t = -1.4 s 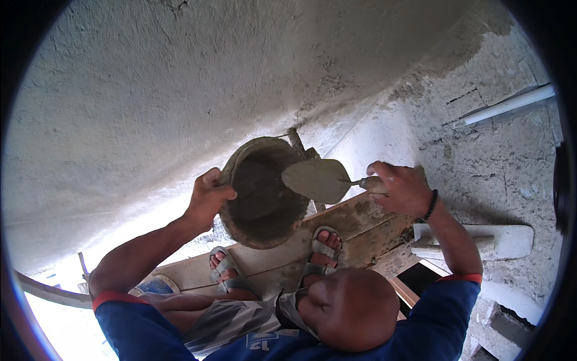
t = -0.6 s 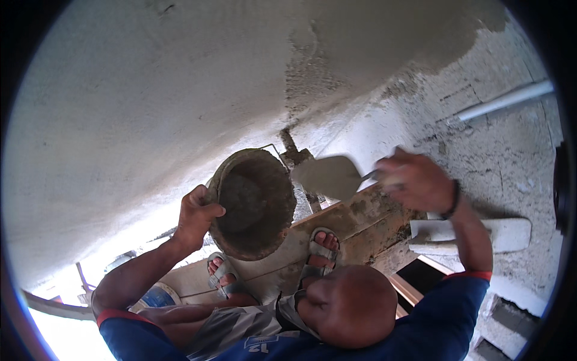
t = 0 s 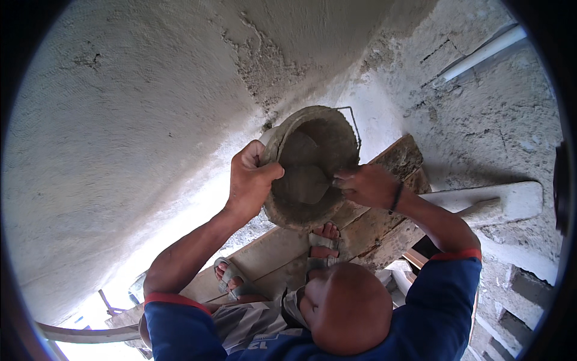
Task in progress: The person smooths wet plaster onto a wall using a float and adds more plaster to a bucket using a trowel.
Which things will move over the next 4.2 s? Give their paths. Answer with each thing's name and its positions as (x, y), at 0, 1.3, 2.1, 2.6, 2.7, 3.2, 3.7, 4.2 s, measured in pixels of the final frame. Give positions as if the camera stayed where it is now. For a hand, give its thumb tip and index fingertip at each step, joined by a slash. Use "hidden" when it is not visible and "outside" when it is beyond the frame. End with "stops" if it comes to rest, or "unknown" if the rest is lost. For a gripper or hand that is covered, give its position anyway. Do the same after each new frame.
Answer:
mortar-coated bucket: (309, 168) (262, 182) (281, 179) (272, 176) (274, 176) (252, 184) (276, 181) (343, 154)
wooden-handled metal trowel: (314, 183) (387, 79) (293, 190) (300, 165) (301, 162) (329, 153) (332, 167) (338, 168)
left hand: (279, 169)/(269, 166) (232, 195)/(221, 193) (254, 192)/(240, 193) (241, 187)/(232, 185) (240, 186)/(231, 184) (224, 194)/(214, 194) (243, 190)/(232, 188) (311, 155)/(305, 150)
right hand: (351, 196)/(341, 183) (432, 90)/(426, 72) (330, 196)/(320, 180) (347, 174)/(335, 158) (351, 172)/(341, 154) (370, 136)/(363, 126) (378, 176)/(366, 160) (374, 193)/(369, 181)

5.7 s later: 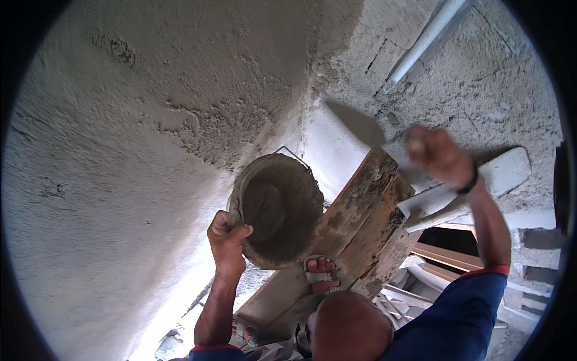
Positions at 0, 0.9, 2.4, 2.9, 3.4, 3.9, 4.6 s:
mortar-coated bucket: (277, 211) (360, 229) (349, 225) (304, 222) (262, 243) (212, 284) (295, 237)
wooden-handled metal trowel: (368, 130) (380, 234) (373, 228) (318, 213) (304, 201) (329, 284) (352, 212)
left hand: (249, 227)/(237, 225) (320, 242)/(322, 226) (319, 226)/(307, 222) (278, 216)/(268, 214) (222, 228)/(205, 223) (182, 272)/(167, 269) (266, 228)/(253, 227)
right hand: (409, 154)/(408, 152) (469, 221)/(484, 221) (405, 233)/(400, 218) (356, 222)/(349, 204) (365, 211)/(356, 186) (433, 217)/(411, 164) (419, 209)/(404, 187)

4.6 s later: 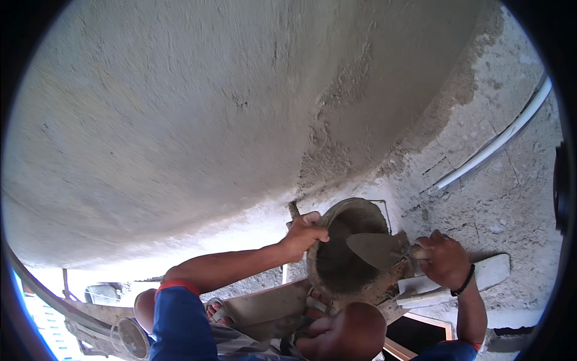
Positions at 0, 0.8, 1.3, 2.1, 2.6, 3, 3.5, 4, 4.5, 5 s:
mortar-coated bucket: (350, 246) (372, 239) (292, 252) (244, 276) (393, 267) (380, 277) (377, 289) (388, 292) stops
wooden-handled metal trowel: (386, 250) (354, 252) (335, 239) (478, 156) (392, 284) (386, 304) (386, 308) (386, 312) stops
long white plastering float: (451, 283) (451, 283) (451, 283) (451, 283) (451, 283) (451, 283) (501, 222) (231, 129) (219, 147) (327, 63)
left hand: (326, 236)/(319, 231) (326, 231)/(316, 223) (259, 228)/(247, 219) (253, 251)/(246, 244) (335, 255)/(341, 244) (353, 288)/(357, 278) (370, 288)/(369, 279) (364, 288)/(361, 288) (345, 281)/(342, 280) (333, 271)/(329, 268)
right hand: (425, 262)/(422, 246) (383, 268)/(379, 253) (379, 248)/(377, 229) (471, 166)/(478, 131) (422, 287)/(428, 275) (437, 291)/(436, 291) (481, 254)/(492, 241) (275, 223)/(286, 187) (230, 193)/(244, 173) (336, 52)/(334, 58)

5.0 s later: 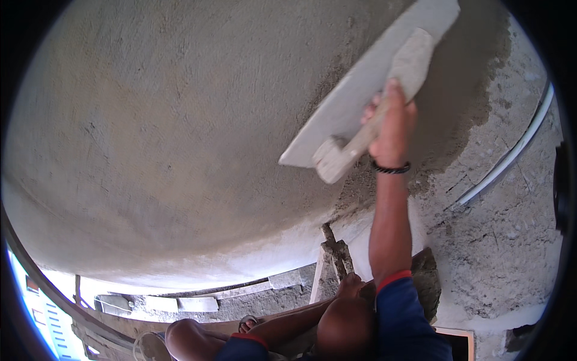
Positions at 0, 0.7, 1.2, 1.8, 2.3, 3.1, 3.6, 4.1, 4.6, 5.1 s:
long white plastering float: (371, 95) (260, 156) (275, 138) (291, 115) (322, 96) (291, 120) (336, 102) (326, 150) (355, 157) (311, 131)
left hand: (363, 284)/(359, 282) (302, 307)/(306, 296) (276, 306)/(279, 292) (277, 304)/(280, 289) (272, 303)/(276, 288) (281, 299)/(288, 284) (280, 295)/(285, 280) (287, 290)/(291, 274) (207, 185)/(198, 153) (203, 150)/(177, 107)
right hand: (380, 86)/(377, 90) (270, 205)/(286, 188) (280, 192)/(297, 174) (294, 178)/(317, 157) (307, 148)/(325, 137) (292, 176)/(314, 160) (329, 151)/(346, 140) (313, 181)/(323, 176) (338, 178)/(342, 178) (300, 181)/(320, 167)

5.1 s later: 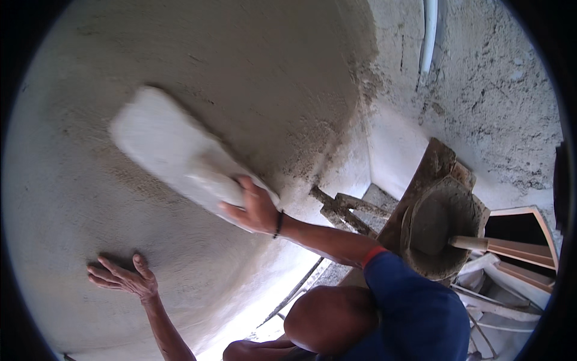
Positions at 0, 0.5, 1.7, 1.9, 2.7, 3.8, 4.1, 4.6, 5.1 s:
long white plastering float: (191, 161) (288, 154) (260, 140) (276, 167) (282, 174) (300, 185) (266, 133) (309, 164) (287, 159)
right hand: (226, 203)/(236, 172) (286, 186)/(295, 165) (257, 173)/(271, 156) (271, 191)/(279, 183) (279, 194)/(285, 186) (294, 196)/(300, 192) (274, 170)/(283, 152) (304, 173)/(308, 171) (287, 180)/(292, 172)

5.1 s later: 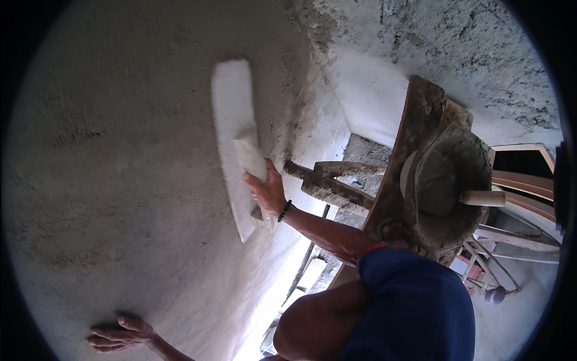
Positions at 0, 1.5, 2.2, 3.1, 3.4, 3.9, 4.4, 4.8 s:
long white plastering float: (240, 149) (272, 186) (275, 153) (268, 123) (230, 115) (234, 36) (281, 93) (291, 138)
right hand: (246, 174)/(252, 161) (273, 184)/(276, 185) (279, 149)/(282, 153) (281, 103)/(281, 111) (232, 109)/(242, 110) (227, 48)/(248, 34) (282, 94)/(287, 94) (299, 124)/(300, 129)

